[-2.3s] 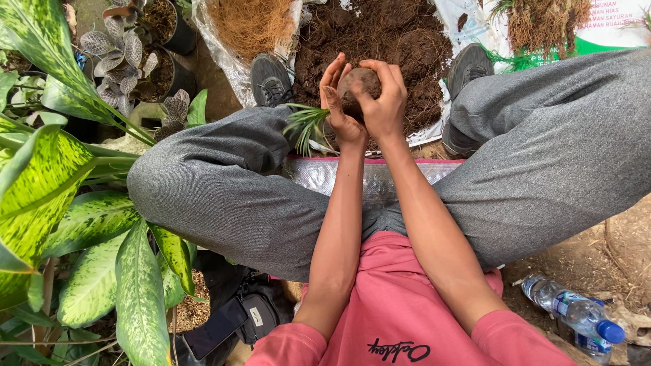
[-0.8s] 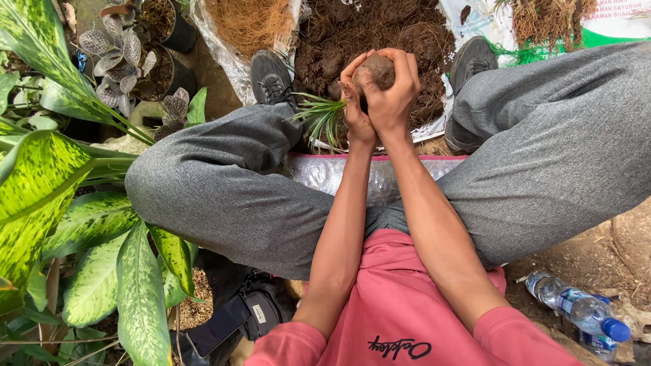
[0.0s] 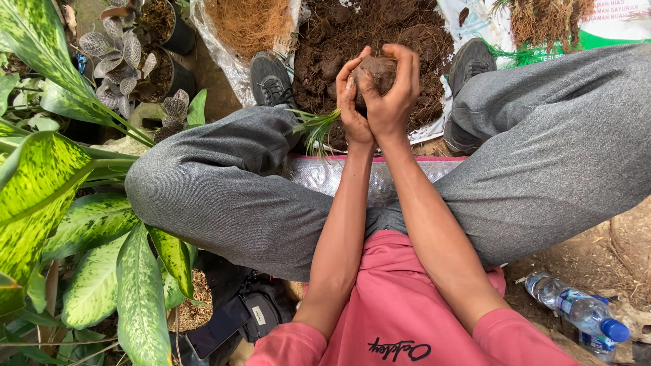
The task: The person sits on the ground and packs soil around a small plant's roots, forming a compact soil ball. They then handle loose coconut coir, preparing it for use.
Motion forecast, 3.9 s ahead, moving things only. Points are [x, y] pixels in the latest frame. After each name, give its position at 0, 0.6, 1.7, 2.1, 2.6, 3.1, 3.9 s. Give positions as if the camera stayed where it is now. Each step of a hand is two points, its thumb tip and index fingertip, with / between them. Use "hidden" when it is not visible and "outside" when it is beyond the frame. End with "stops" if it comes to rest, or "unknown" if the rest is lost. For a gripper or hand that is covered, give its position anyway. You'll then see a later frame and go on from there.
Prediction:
soil ball with small green plant: [373, 79] [373, 80] [368, 86] [371, 83] [370, 83] [365, 86] [361, 87]
left hand: [353, 84]/[361, 60] [349, 82]/[355, 58] [345, 88]/[355, 56] [345, 82]/[358, 57] [344, 83]/[359, 60] [334, 81]/[353, 57] [333, 86]/[343, 60]
right hand: [363, 73]/[387, 53] [360, 79]/[386, 51] [366, 67]/[373, 63] [360, 74]/[374, 57] stops

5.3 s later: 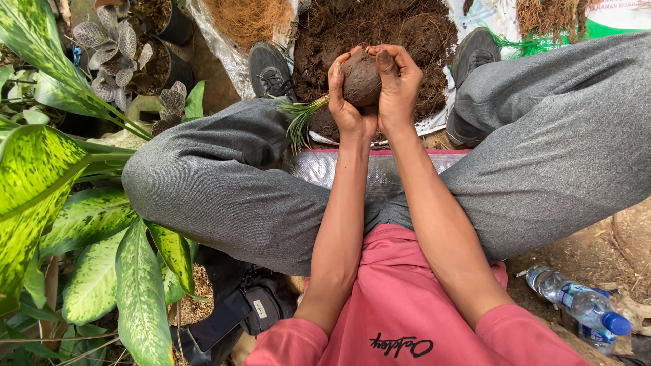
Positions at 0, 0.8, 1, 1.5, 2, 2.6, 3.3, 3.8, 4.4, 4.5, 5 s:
soil ball with small green plant: [362, 79] [363, 79] [364, 80] [365, 80] [358, 80] [358, 67] [374, 56] [380, 59] [377, 60] [376, 59] [377, 68]
left hand: [335, 72]/[345, 55] [331, 69]/[342, 54] [337, 69]/[344, 55] [340, 70]/[343, 50] [333, 73]/[340, 56] [333, 64]/[316, 37] [356, 61]/[345, 30] [365, 63]/[357, 34] [376, 61]/[366, 39] [380, 60]/[365, 37] [367, 61]/[364, 41]
right hand: [380, 56]/[373, 56] [380, 63]/[377, 53] [367, 67]/[370, 54] [364, 63]/[372, 46] [373, 64]/[368, 33] [377, 57]/[371, 46] [405, 48]/[379, 38] [416, 39]/[372, 39] [403, 46]/[379, 40] [404, 45]/[381, 37] [396, 56]/[379, 47]

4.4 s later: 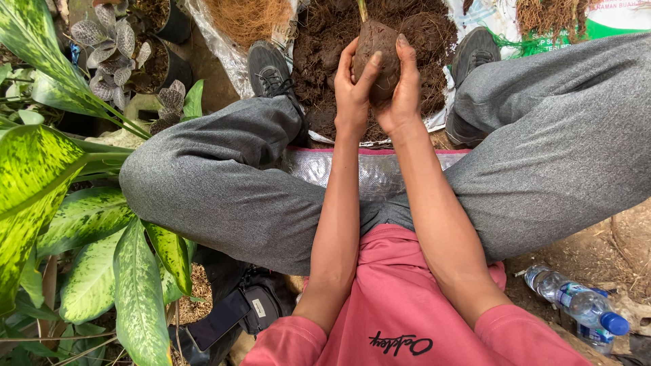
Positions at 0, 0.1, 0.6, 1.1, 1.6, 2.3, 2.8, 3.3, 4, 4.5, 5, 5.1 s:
soil ball with small green plant: [377, 59] [376, 58] [377, 67] [371, 70] [374, 74] [372, 76] [369, 78] [368, 80] [377, 73] [375, 74] stops
left hand: [376, 59]/[365, 38] [380, 59]/[365, 36] [367, 60]/[364, 39] [359, 56]/[362, 41] [364, 58]/[370, 49] [347, 53]/[365, 45] [340, 51]/[365, 57] [343, 55]/[362, 53] [355, 54]/[361, 30] [347, 57]/[359, 34] [356, 57]/[353, 40] [361, 56]/[360, 38]
right hand: [403, 45]/[379, 39] [404, 44]/[381, 35] [396, 55]/[379, 46] [383, 61]/[378, 50] [387, 68]/[385, 51] [377, 75]/[381, 50] [373, 80]/[373, 48] [373, 84]/[370, 52] [386, 70]/[384, 42] [383, 73]/[381, 46] [387, 68]/[382, 45] [389, 62]/[382, 40]

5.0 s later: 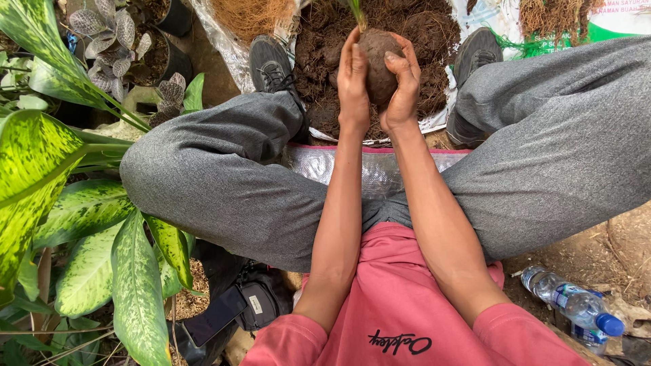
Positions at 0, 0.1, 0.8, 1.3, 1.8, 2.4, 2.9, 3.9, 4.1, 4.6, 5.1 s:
soil ball with small green plant: [378, 65] [378, 65] [382, 62] [381, 61] [386, 58] [383, 55] [382, 54] [378, 53] [376, 54] [378, 52] [360, 58]
left hand: [360, 52]/[357, 35] [365, 52]/[364, 33] [352, 52]/[368, 32] [360, 53]/[367, 34] [386, 61]/[374, 30] [396, 71]/[368, 29] [399, 76]/[371, 31] [374, 63]/[359, 27] [365, 64]/[358, 27] [365, 59]/[360, 26] [338, 55]/[346, 37]
right hand: [391, 63]/[386, 40] [393, 57]/[387, 35] [401, 52]/[390, 36] [400, 50]/[389, 34] [411, 49]/[393, 39] [408, 46]/[392, 33] [400, 49]/[394, 29] [404, 37]/[388, 24] [404, 36]/[388, 24] [407, 37]/[396, 34] [374, 56]/[382, 22]

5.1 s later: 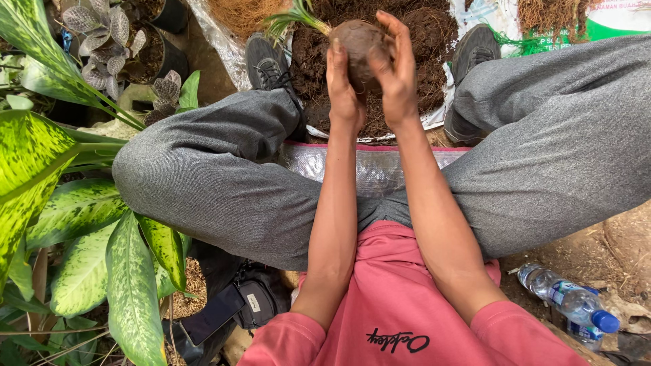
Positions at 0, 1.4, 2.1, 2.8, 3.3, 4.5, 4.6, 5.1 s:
soil ball with small green plant: [360, 55] [359, 60] [361, 66] [360, 69] [361, 71] [365, 72] stops
left hand: [337, 52]/[346, 33] [331, 58]/[347, 36] [336, 58]/[350, 43] [345, 56]/[349, 43] [335, 53]/[342, 43] [342, 55]/[353, 41] [341, 54]/[357, 39] [351, 58]/[353, 44]
right hand: [374, 53]/[382, 18] [385, 44]/[374, 25] [381, 56]/[377, 28] [359, 60]/[362, 36] [357, 62]/[365, 37] [361, 65]/[368, 45] [359, 63]/[367, 45] [368, 52]/[367, 46]

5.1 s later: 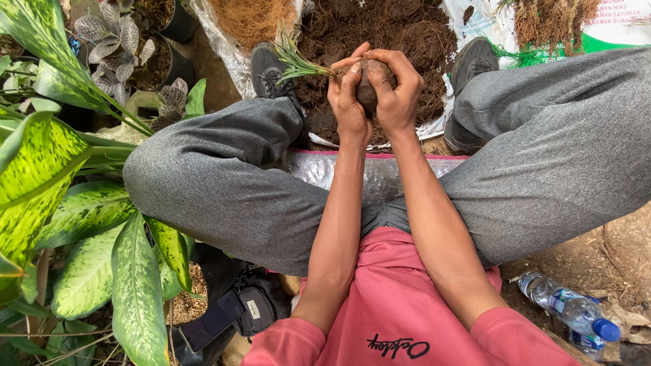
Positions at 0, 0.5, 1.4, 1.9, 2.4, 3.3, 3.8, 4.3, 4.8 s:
soil ball with small green plant: [369, 83] [364, 83] [355, 82] [353, 80] [360, 86] [369, 88] stops
left hand: [353, 68]/[355, 54] [348, 68]/[352, 54] [328, 70]/[342, 55] [323, 71]/[342, 48] [334, 71]/[346, 60] [349, 72]/[359, 55] [344, 72]/[352, 50] [343, 76]/[350, 51] [345, 78]/[351, 50]
right hand: [370, 63]/[370, 56] [387, 55]/[369, 58] [379, 57]/[361, 53] [352, 74]/[359, 51] [368, 75]/[370, 60] [369, 70]/[373, 65] [354, 77]/[368, 58] [357, 75]/[370, 59] [372, 63]/[378, 51]

